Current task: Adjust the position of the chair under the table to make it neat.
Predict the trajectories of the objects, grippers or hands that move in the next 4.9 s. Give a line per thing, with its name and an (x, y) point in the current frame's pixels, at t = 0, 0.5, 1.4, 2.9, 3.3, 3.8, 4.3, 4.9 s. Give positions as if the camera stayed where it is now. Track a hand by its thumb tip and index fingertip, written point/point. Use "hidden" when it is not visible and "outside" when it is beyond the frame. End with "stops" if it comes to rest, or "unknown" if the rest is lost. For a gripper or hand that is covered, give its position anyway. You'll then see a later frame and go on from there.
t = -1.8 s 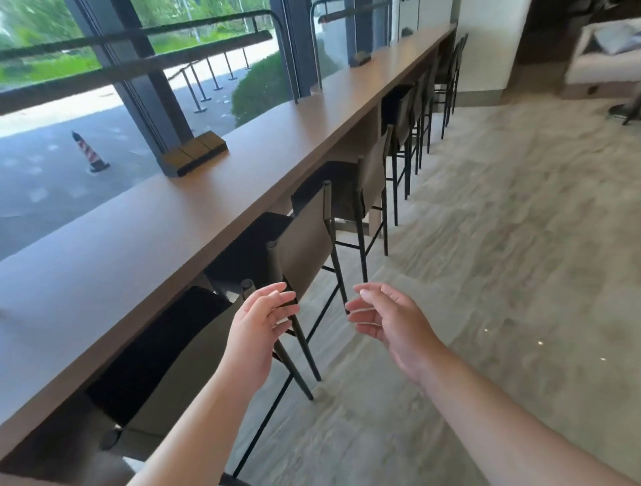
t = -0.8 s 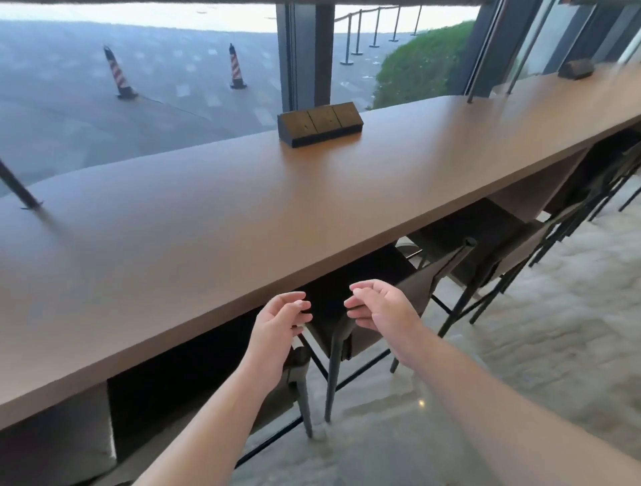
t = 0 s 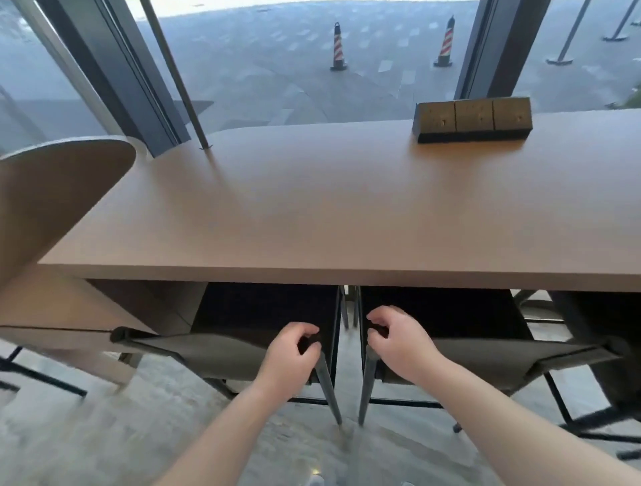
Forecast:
black bar chair with grey backrest: (245, 343) (244, 341) (247, 340) (249, 339) (253, 329) stops
black bar chair with grey backrest: (461, 343) (457, 342) (454, 344) (449, 342) (446, 337) stops
left hand: (316, 342)/(321, 330) (306, 358)/(311, 333) (311, 360)/(317, 339) (341, 333)/(340, 312) (373, 311)/(383, 303) (456, 344)/(467, 339) outside outside
right hand: (369, 328)/(364, 317) (385, 348)/(368, 332) (391, 354)/(370, 332) (372, 344)/(367, 318) (423, 316)/(422, 307) (562, 369)/(545, 356) outside outside

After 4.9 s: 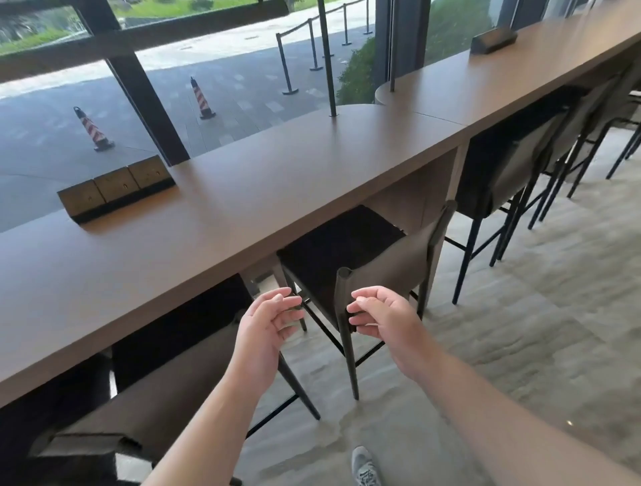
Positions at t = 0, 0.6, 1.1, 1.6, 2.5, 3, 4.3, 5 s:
black bar chair with grey backrest: (175, 376) (175, 376) (175, 376) (175, 376) (193, 370) (193, 367) (196, 355) (206, 343)
black bar chair with grey backrest: (371, 266) (371, 266) (371, 266) (371, 266) (388, 276) (374, 275) (372, 274) (360, 278)
left hand: (282, 302)/(290, 291) (286, 244)/(292, 242) (275, 254)/(278, 249) (265, 281)/(268, 276) (251, 325)/(249, 308) (250, 321)/(245, 308) (251, 319)/(244, 306) (337, 264)/(333, 254)
right hand: (361, 300)/(350, 296) (336, 241)/(328, 239) (323, 241)/(316, 240) (333, 254)/(327, 253) (348, 289)/(336, 277) (318, 277)/(307, 268) (313, 279)/(303, 271) (407, 236)/(402, 224)

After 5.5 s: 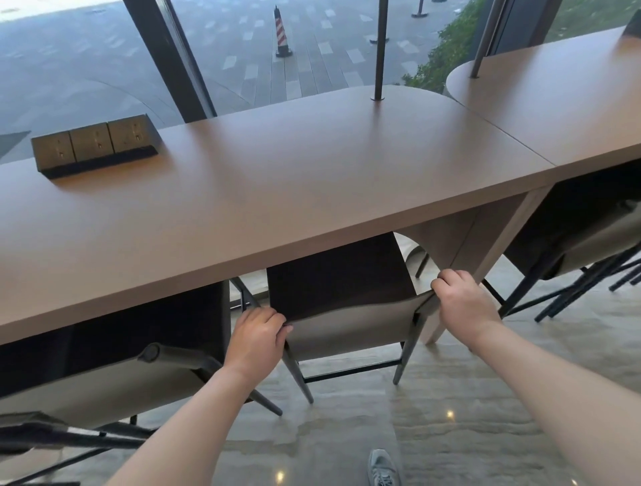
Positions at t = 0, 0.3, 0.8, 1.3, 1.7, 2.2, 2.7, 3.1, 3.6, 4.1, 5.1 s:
black bar chair with grey backrest: (105, 366) (105, 366) (105, 366) (105, 366) (105, 366) (78, 383) (60, 387) (49, 386) (19, 400) (33, 419) hidden
black bar chair with grey backrest: (349, 313) (347, 312) (344, 308) (343, 309) (355, 309) (349, 308) (348, 308) (348, 309) (347, 307) (346, 283) (346, 283)
left hand: (285, 328)/(282, 330) (285, 328)/(282, 331) (283, 329)/(280, 333) (281, 330)/(283, 320) (197, 361)/(184, 331) (148, 374)/(149, 351) (152, 368)/(161, 347) (152, 367)/(161, 348) (169, 372)/(169, 352) (224, 356)/(228, 347) outside
right hand: (461, 302)/(444, 293) (467, 312)/(448, 300) (457, 302)/(440, 289) (434, 309)/(419, 289) (289, 336)/(277, 319) (271, 341)/(251, 325) (273, 340)/(252, 324) (272, 341)/(251, 325) (255, 346)/(246, 331) (286, 345)/(283, 338) outside

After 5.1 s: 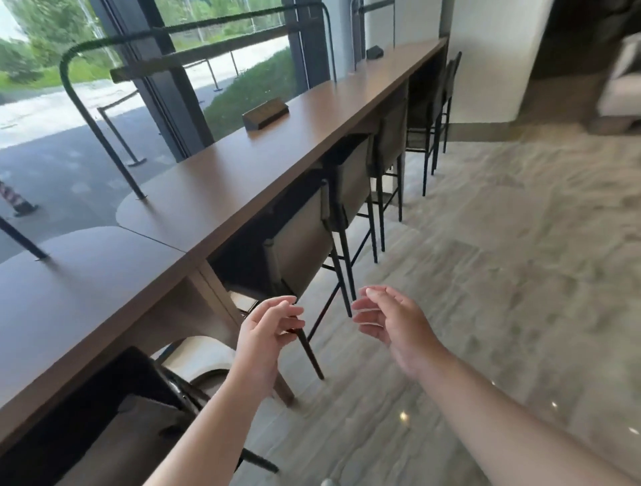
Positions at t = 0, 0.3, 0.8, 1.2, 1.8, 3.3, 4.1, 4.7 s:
black bar chair with grey backrest: (285, 246) (285, 246) (285, 246) (285, 246) (285, 246) (295, 244) (298, 241) (299, 239)
left hand: (287, 306)/(298, 302) (322, 238)/(332, 234) (334, 174)/(343, 173) (353, 158)/(360, 157) (408, 132)/(415, 128) (337, 178)/(329, 177) (330, 187)/(324, 182) (330, 190)/(323, 185)
right hand: (368, 293)/(358, 295) (397, 241)/(389, 241) (389, 173)/(383, 173) (403, 155)/(398, 155) (444, 124)/(439, 126) (345, 165)/(337, 167) (349, 168)/(340, 171) (351, 170)/(338, 173)

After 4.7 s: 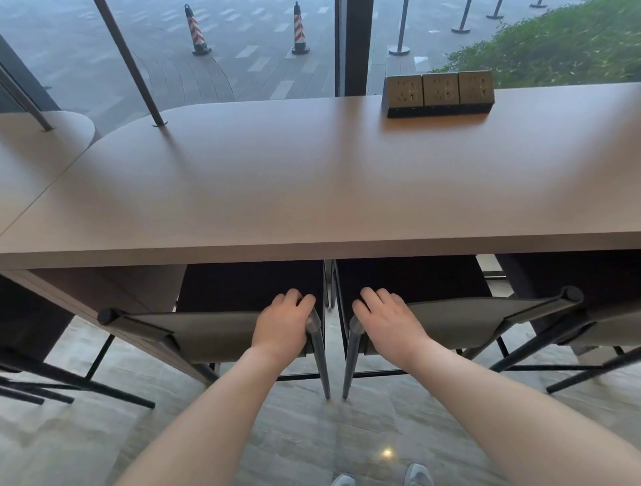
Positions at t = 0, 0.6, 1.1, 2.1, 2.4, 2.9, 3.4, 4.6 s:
black bar chair with grey backrest: (431, 306) (430, 306) (423, 309) (423, 309) (423, 309) (423, 309) (423, 304) (418, 313)
left hand: (301, 320)/(309, 300) (303, 320)/(308, 301) (274, 322)/(269, 311) (153, 327)/(142, 305) (154, 329)/(141, 299) (155, 330)/(143, 298) (238, 319)/(234, 275) (363, 322)/(385, 300)
right hand: (384, 326)/(360, 305) (378, 327)/(359, 302) (304, 318)/(305, 295) (324, 345)/(303, 323) (321, 337)/(301, 320) (317, 324)/(296, 306) (340, 324)/(330, 297) (514, 342)/(504, 312)

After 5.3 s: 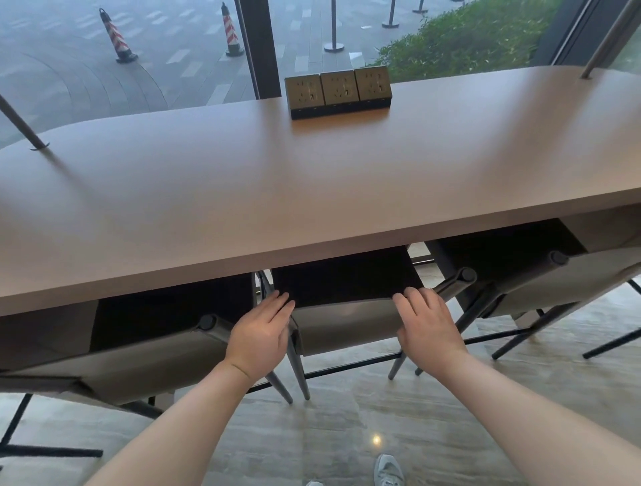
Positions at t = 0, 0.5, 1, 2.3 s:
black bar chair with grey backrest: (348, 307) (361, 298) (418, 294) (418, 293)
black bar chair with grey backrest: (531, 266) (531, 266) (561, 259) (557, 262)
left hand: (284, 321)/(293, 305) (394, 313)/(410, 294) (494, 293)/(498, 273) (462, 289)/(469, 270)
right hand: (407, 332)/(399, 301) (451, 327)/(441, 295) (599, 289)/(579, 263) (575, 273)/(539, 251)

